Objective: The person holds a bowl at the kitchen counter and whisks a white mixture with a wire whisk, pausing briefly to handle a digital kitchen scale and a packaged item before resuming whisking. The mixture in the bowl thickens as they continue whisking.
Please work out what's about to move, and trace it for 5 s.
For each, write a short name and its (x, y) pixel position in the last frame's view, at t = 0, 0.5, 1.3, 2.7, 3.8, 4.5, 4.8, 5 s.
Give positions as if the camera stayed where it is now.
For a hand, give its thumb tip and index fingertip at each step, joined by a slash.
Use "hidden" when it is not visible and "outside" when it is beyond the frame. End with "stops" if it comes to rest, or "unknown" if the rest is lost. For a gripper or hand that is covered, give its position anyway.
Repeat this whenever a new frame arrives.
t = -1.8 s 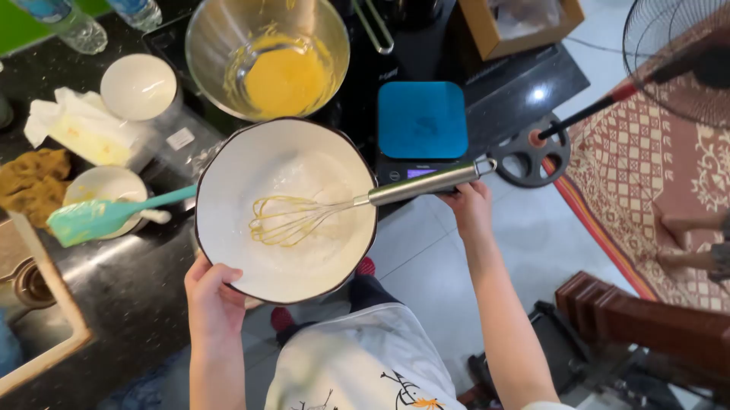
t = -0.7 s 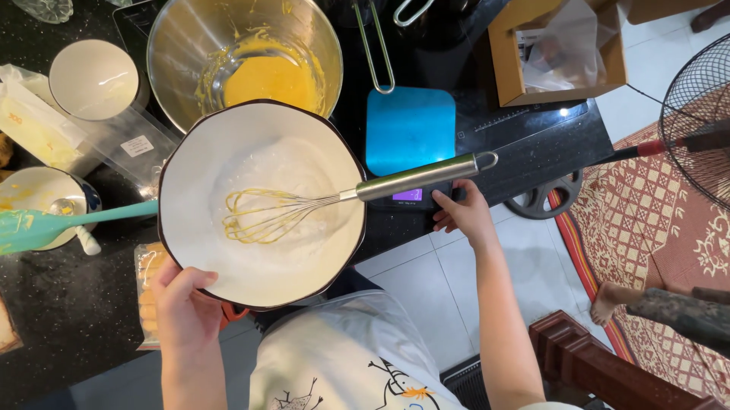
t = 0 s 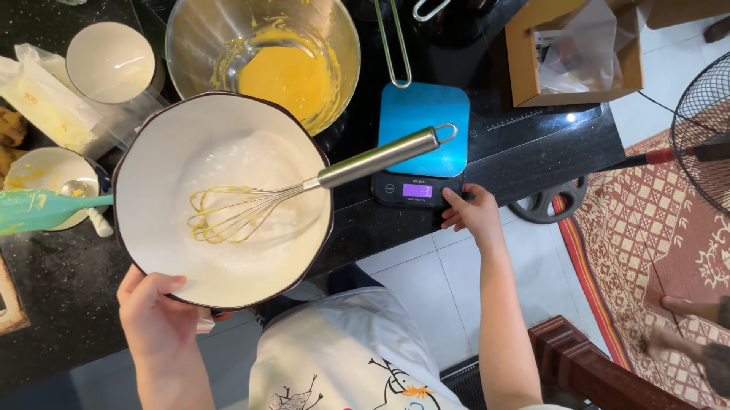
white bowl with dark rim: (224, 202) (203, 209) (213, 208) (141, 280) (114, 283) (88, 294) (80, 294) (81, 292)
wire whisk with steel handle: (317, 182) (295, 183) (306, 187) (199, 261) (31, 336) (143, 304) (140, 295) (70, 347)
blue and black digital kitchen scale: (422, 145) (421, 145) (437, 146) (459, 105) stops
left hand: (171, 280)/(174, 246) (155, 291)/(157, 255) (160, 288)/(163, 257) (88, 362)/(87, 328) (71, 344)/(64, 313) outside/(21, 301) outside/(10, 302) outside/(13, 299)
right hand: (445, 190)/(453, 192) (447, 189)/(456, 190) (481, 173)/(481, 179) (250, 221)/(245, 203) (55, 354)/(55, 329) (169, 310)/(183, 289) (173, 302)/(172, 276) (96, 353)/(102, 326)

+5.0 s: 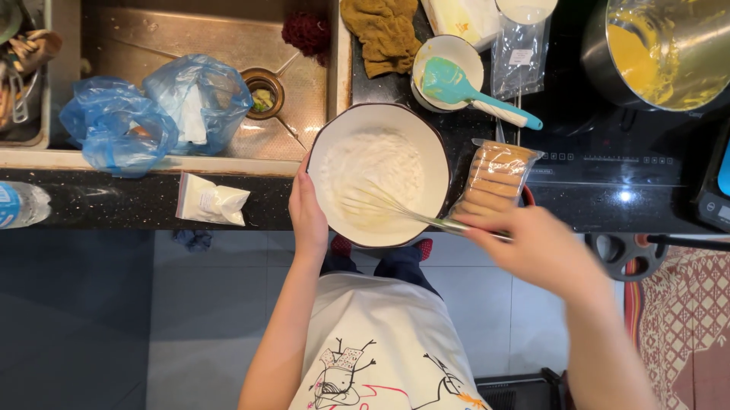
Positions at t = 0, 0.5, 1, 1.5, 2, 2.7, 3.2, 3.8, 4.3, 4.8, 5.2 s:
wire whisk with steel handle: (428, 220) (429, 186) (446, 218) (427, 199) (422, 158) (435, 203) (444, 187) (436, 218) (443, 177) (435, 211) (456, 187)
right hand: (472, 236)/(467, 218) (462, 210)/(460, 192) (488, 233)/(491, 223) (456, 218)/(454, 204) (459, 169)/(462, 153) (481, 222)/(481, 216) (481, 205)/(480, 191) (474, 230)/(480, 221) (467, 195)/(473, 190) (473, 217)/(479, 209) (495, 199)/(487, 192)

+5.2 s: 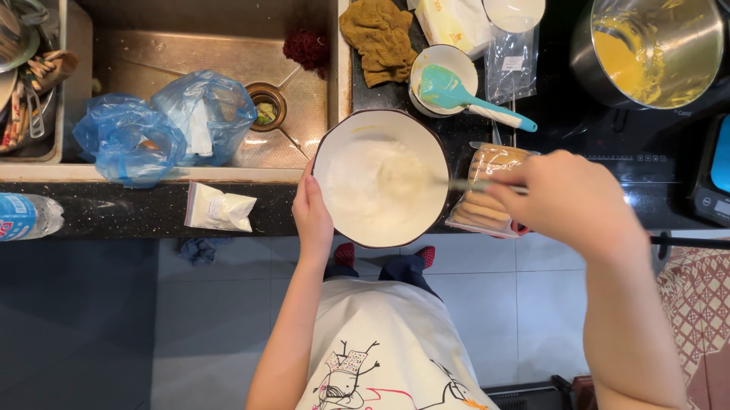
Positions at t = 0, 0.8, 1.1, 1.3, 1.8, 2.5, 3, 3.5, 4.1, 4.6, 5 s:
wire whisk with steel handle: (454, 183) (407, 165) (451, 190) (445, 203) (441, 204) (439, 210) (455, 199) (441, 209) (434, 216) (419, 188) (441, 203)
right hand: (493, 194)/(485, 188) (433, 172)/(431, 158) (498, 196)/(514, 206) (481, 208)/(494, 214) (486, 217)/(491, 224) (478, 225)/(478, 232) (487, 210)/(482, 212) (483, 219)/(479, 217) (475, 229)/(484, 229) (444, 205)/(449, 205) (471, 207)/(478, 203)

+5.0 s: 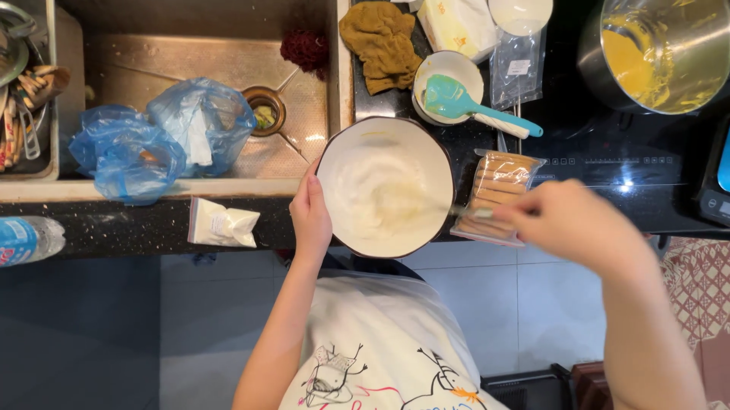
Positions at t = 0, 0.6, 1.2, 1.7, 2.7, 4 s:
wire whisk with steel handle: (455, 210) (455, 213) (438, 219) (427, 159) (442, 213) (421, 193)
right hand: (487, 214)/(493, 209) (492, 219)/(501, 217) (480, 221)/(484, 221) (454, 164)/(470, 157) (484, 222)/(488, 230) (454, 210)/(455, 190)

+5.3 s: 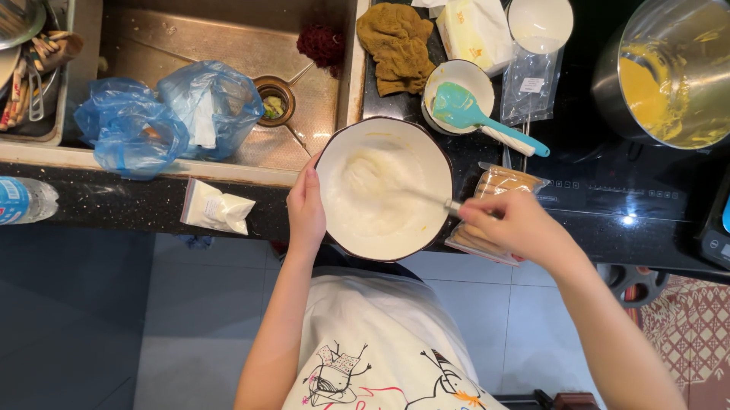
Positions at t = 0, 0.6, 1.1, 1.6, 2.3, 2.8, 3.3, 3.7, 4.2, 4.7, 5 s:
wire whisk with steel handle: (433, 198) (452, 195) (443, 232) (444, 209) (430, 210) (420, 223) (448, 205) (455, 194) (436, 230) (441, 199) (422, 219)
right hand: (459, 213)/(460, 215) (493, 215)/(491, 208) (487, 239)/(493, 239) (474, 222)/(470, 219) (452, 227)/(452, 225) (454, 241)/(458, 239) (480, 230)/(485, 226) (496, 219)/(502, 211) (480, 245)/(486, 242) (472, 218)/(472, 219) (455, 236)/(455, 233)

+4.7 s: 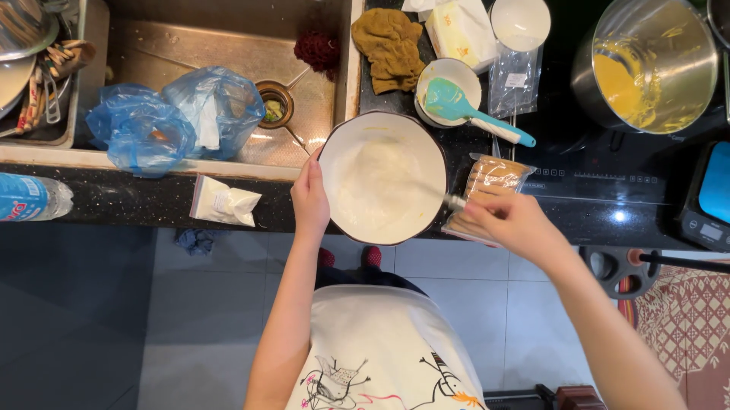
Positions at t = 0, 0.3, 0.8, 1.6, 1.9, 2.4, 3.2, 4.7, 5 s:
wire whisk with steel handle: (439, 195) (421, 214) (433, 201) (431, 228) (446, 201) (440, 223) (421, 218) (426, 175) (449, 219)
right hand: (468, 211)/(469, 212) (453, 228)/(453, 226) (457, 212)/(454, 219) (475, 229)/(476, 229) (482, 222)/(486, 225) (479, 236)/(486, 239) (458, 231)/(459, 232) (449, 198)/(457, 183) (491, 225)/(501, 217)

